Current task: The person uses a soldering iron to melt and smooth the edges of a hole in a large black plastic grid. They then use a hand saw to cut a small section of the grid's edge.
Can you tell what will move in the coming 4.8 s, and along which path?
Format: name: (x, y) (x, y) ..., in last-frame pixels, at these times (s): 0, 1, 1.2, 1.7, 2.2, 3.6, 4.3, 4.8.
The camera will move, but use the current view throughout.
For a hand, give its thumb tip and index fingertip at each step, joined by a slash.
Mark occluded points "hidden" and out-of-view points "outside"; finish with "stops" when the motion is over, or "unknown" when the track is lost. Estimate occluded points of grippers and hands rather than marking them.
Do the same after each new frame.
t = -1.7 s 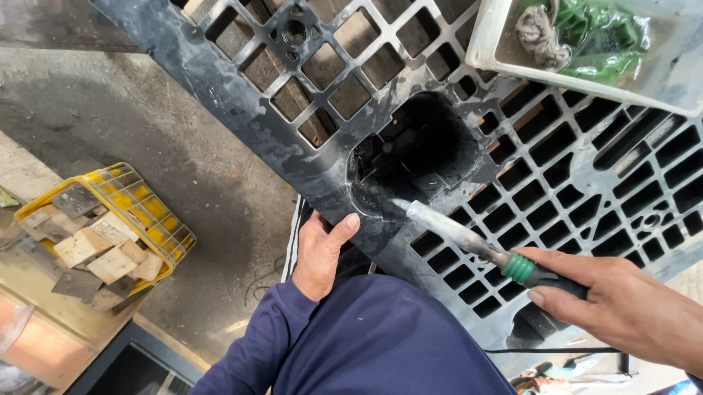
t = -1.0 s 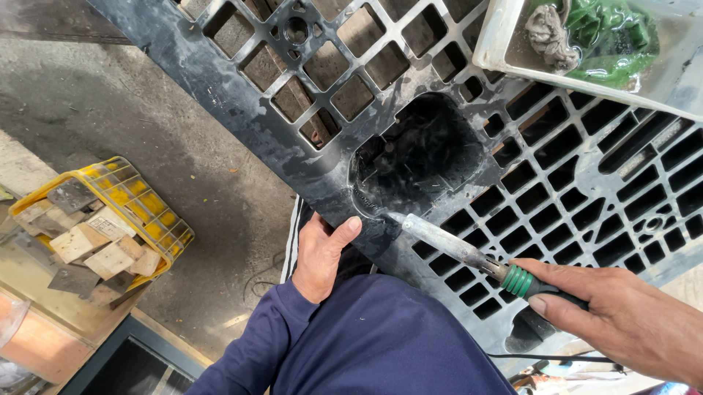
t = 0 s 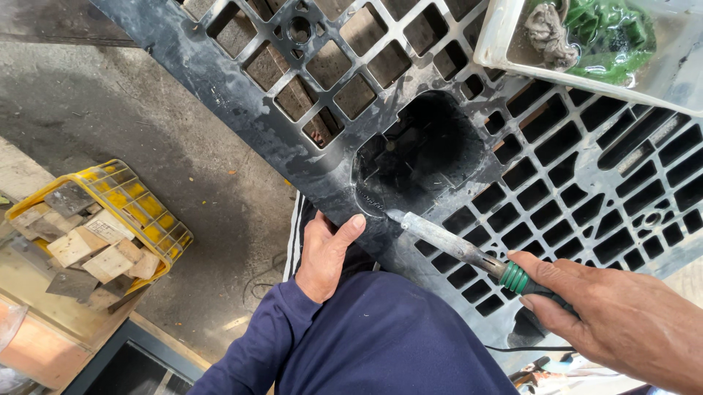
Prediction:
soldering iron with green and black handle: (513, 278) (509, 279) (523, 291) (509, 294) (515, 287) (506, 282) (516, 317) (582, 378)
left hand: (359, 218)/(359, 200) (357, 215)/(357, 194) (358, 216)/(357, 193) (357, 216)/(356, 191) (358, 216)/(358, 192) (356, 216)/(354, 192) (509, 382)/(528, 347) outside
right hand: (534, 304)/(511, 261) (529, 301)/(517, 267) (530, 309)/(509, 272) (523, 314)/(516, 289) (528, 306)/(514, 278) (530, 304)/(514, 275) outside/(512, 344) outside

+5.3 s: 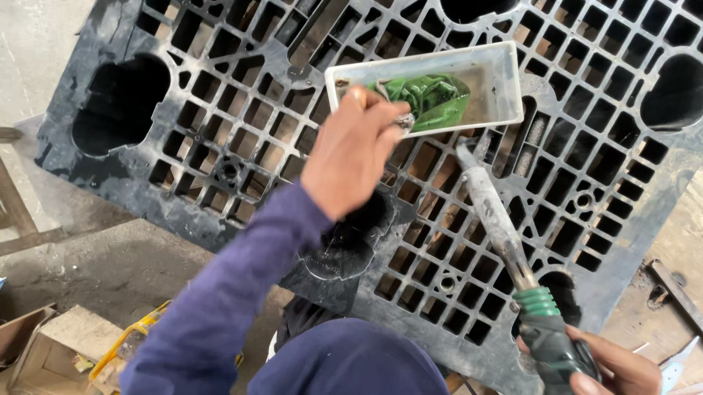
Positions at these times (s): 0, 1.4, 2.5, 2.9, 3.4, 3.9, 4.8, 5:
soldering iron with green and black handle: (535, 303) (428, 225) (433, 244) (412, 240) (403, 240) (374, 221) stops
crumpled gray rag: (400, 118) (372, 102) (330, 211) (334, 168) (340, 103) stops
left hand: (398, 134)/(403, 113) (363, 119)/(354, 96) (321, 211)/(327, 206) (377, 115)/(369, 69) (321, 157)/(298, 128) (335, 174)/(309, 134) stops
right hand: (565, 362)/(560, 321) (459, 266)/(470, 245) (481, 277)/(478, 250) (449, 280)/(448, 253) (445, 248)/(439, 235) (408, 229)/(402, 219) (407, 213)/(406, 208) (401, 210)/(398, 206)

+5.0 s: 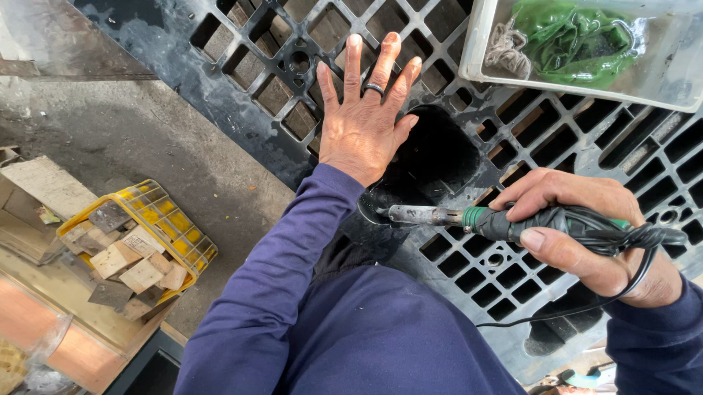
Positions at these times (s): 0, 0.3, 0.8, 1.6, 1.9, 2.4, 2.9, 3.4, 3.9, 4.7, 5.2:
soldering iron with green and black handle: (473, 218) (468, 226) (468, 223) (480, 225) (494, 234) (489, 238) (471, 232) (483, 233) (477, 238) (491, 250) (480, 249)
left hand: (413, 118)/(417, 57) (397, 155)/(394, 98) (365, 175)/(365, 135) (369, 181)/(366, 151) (372, 234)/(342, 172) (383, 261)/(331, 174) (382, 261)/(333, 174) (383, 261)/(339, 174) stops
right hand: (526, 234)/(515, 220) (521, 252)/(513, 236) (520, 248)/(512, 232) (534, 246)/(526, 233) (555, 252)/(543, 237) (547, 262)/(537, 244) (520, 255)/(516, 238) (536, 256)/(532, 241) (529, 268)/(521, 247) (559, 258)/(544, 251) (534, 276)/(527, 262)

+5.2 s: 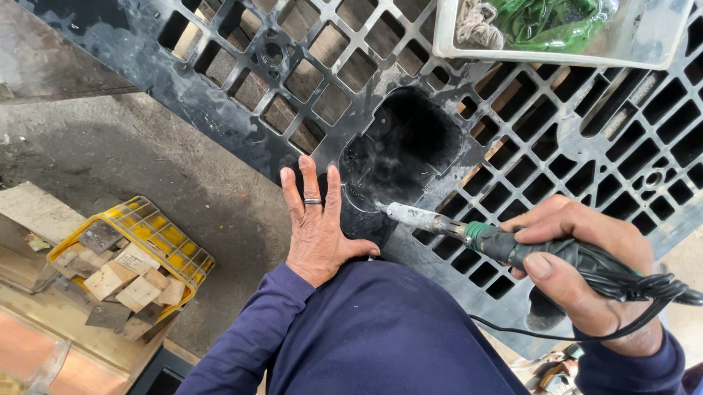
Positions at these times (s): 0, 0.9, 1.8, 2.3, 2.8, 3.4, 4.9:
soldering iron with green and black handle: (477, 235) (456, 215) (454, 206) (445, 198) (435, 193) (470, 204) (475, 245)
right hand: (533, 257)/(526, 244) (505, 239)/(502, 221) (505, 224)/(498, 209) (485, 210)/(483, 197) (474, 209)/(476, 197) (532, 199)/(524, 210) (540, 264)/(532, 258)

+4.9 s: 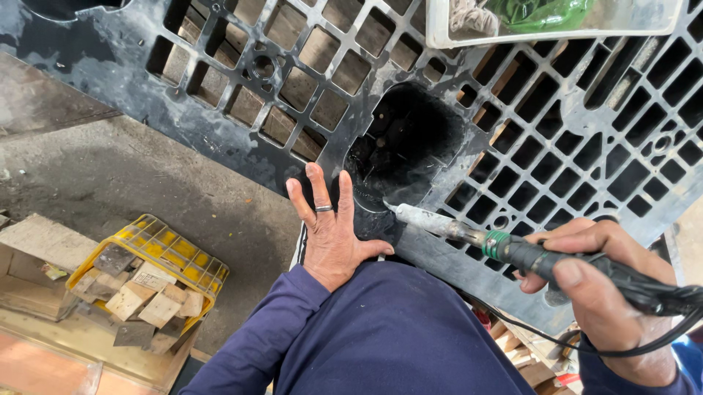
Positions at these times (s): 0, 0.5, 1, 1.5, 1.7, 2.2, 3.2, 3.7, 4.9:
soldering iron with green and black handle: (497, 245) (473, 224) (469, 210) (470, 214) (483, 209) (477, 217) (494, 195) (491, 204) (553, 176)
left hand: (391, 255)/(341, 176) (390, 255)/(341, 176) (394, 253)/(342, 174) (394, 253)/(341, 174) (376, 238)/(325, 176) (347, 183)/(335, 150) (362, 193)/(340, 153) (364, 191)/(340, 153) (394, 262)/(376, 193)
right hand: (566, 259)/(555, 252) (519, 257)/(517, 235) (522, 230)/(517, 212) (522, 228)/(516, 214) (545, 216)/(537, 205) (531, 236)/(521, 218) (562, 192)/(544, 184) (563, 219)/(544, 201) (654, 202)/(630, 184)

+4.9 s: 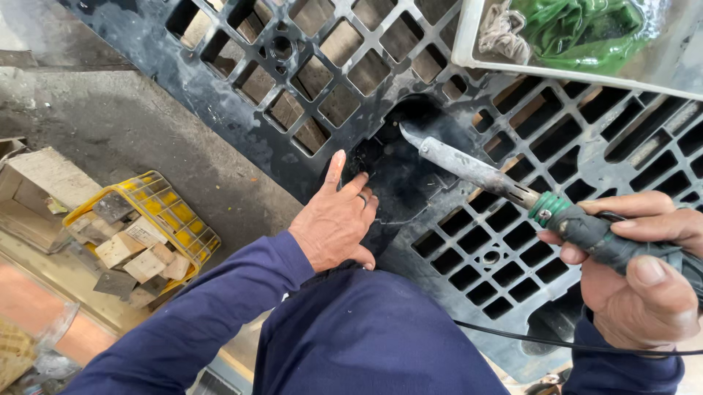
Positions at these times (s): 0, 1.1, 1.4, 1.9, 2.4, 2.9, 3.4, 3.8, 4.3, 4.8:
soldering iron with green and black handle: (547, 210) (498, 280) (484, 285) (507, 273) (516, 261) (455, 241) (459, 245) (451, 244) (457, 242) (461, 229)
left hand: (372, 265)/(370, 192) (392, 92)/(386, 63) (387, 98)/(386, 68) (387, 86)/(381, 58) (307, 162)/(257, 129) (320, 166)/(255, 145) (402, 59)/(388, 3) (419, 57)/outside (421, 60)/outside (423, 65)/outside
right hand: (645, 259)/(625, 234) (574, 330)/(559, 316) (535, 334)/(538, 317) (540, 280)/(546, 271) (594, 322)/(581, 289) (500, 278)/(496, 253) (513, 278)/(502, 254) (496, 282)/(487, 254) (504, 282)/(491, 258) (488, 275)/(491, 250)

